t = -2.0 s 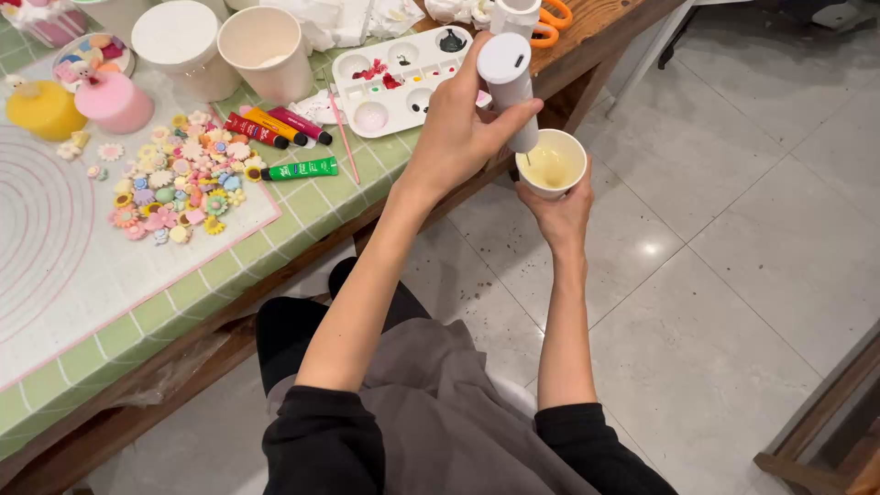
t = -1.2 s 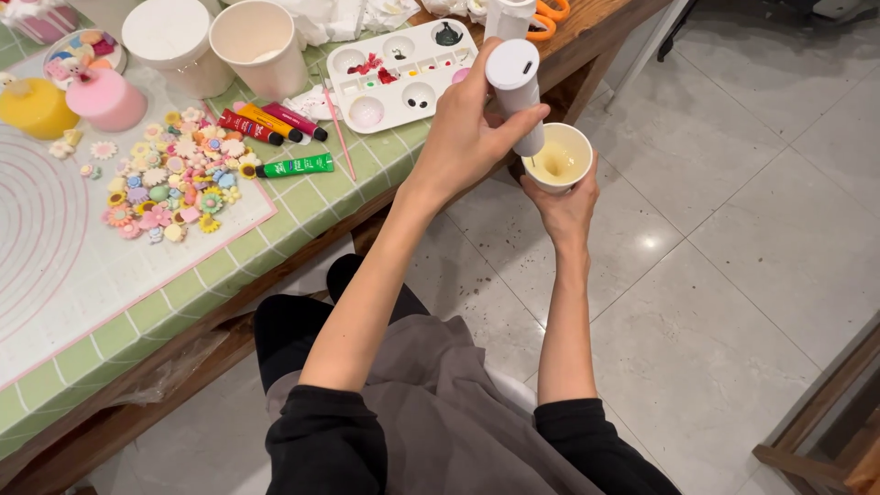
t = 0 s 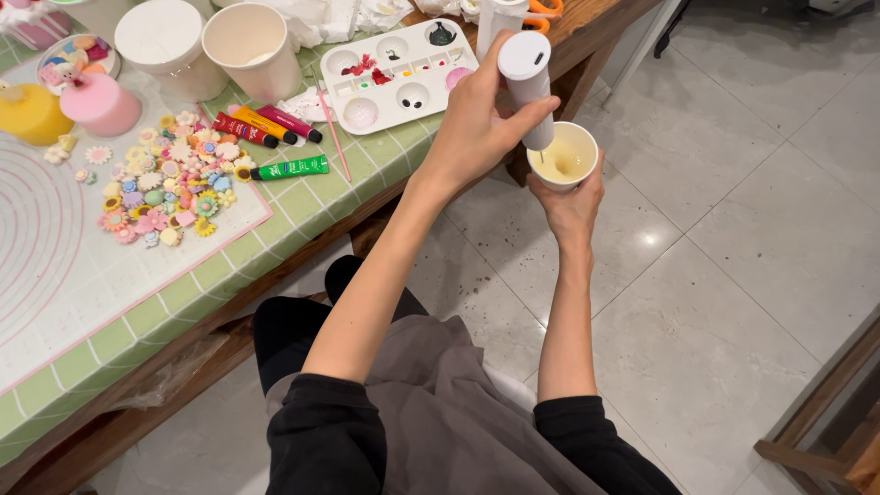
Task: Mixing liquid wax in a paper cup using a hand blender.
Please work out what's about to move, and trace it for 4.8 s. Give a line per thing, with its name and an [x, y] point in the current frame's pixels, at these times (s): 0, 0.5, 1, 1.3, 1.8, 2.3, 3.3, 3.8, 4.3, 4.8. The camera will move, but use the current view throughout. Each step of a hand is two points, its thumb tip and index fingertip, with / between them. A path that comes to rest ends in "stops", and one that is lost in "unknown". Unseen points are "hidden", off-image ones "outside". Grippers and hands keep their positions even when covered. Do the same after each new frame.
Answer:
white handheld electric mixer: [531, 92] [543, 94] [550, 93] [551, 96] [557, 98] [567, 99] stops
left hand: [555, 105]/[533, 42] [566, 107]/[544, 37] [573, 107]/[549, 35] [574, 109]/[548, 37] [582, 114]/[550, 34] [595, 116]/[571, 62] stops

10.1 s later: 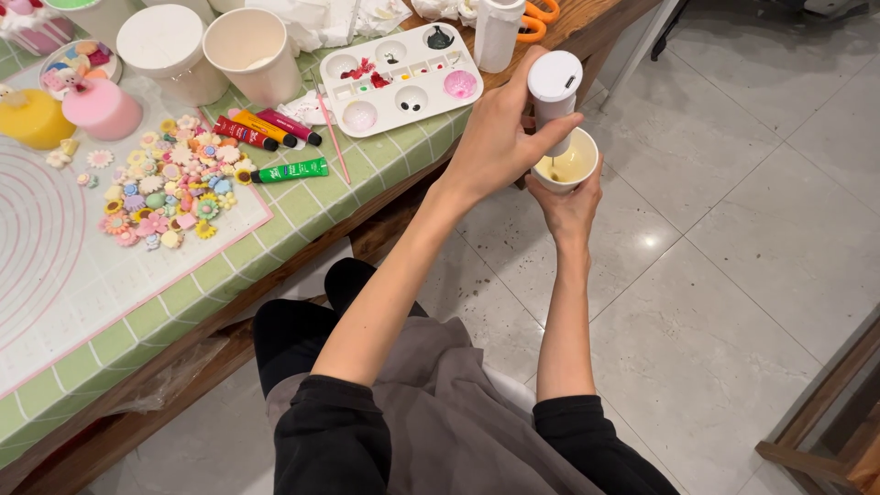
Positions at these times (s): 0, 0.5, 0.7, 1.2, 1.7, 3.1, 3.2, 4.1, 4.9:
white handheld electric mixer: [554, 104] [550, 100] [549, 99] [533, 99] [519, 99] [504, 98] [502, 98] [491, 104] [488, 105]
left hand: [581, 121]/[559, 63] [582, 117]/[554, 60] [575, 109]/[554, 47] [556, 108]/[534, 53] [540, 103]/[517, 56] [522, 104]/[513, 64] [520, 102]/[513, 62] [501, 112]/[495, 71] [488, 95]/[492, 67]

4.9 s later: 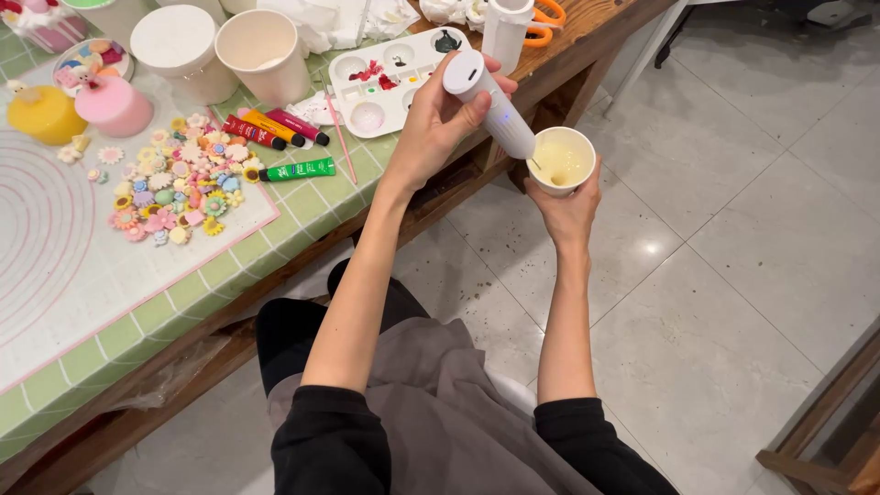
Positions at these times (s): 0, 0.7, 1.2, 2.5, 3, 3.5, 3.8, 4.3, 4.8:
white handheld electric mixer: [491, 106] [489, 104] [490, 104] [502, 109] [512, 111] [514, 118] [526, 118] stops
left hand: [491, 96]/[495, 69] [493, 100]/[492, 72] [495, 101]/[493, 73] [515, 113]/[510, 81] [527, 114]/[523, 85] [531, 124]/[526, 96] [544, 124]/[538, 96] [548, 128]/[542, 99] [550, 129]/[544, 98]

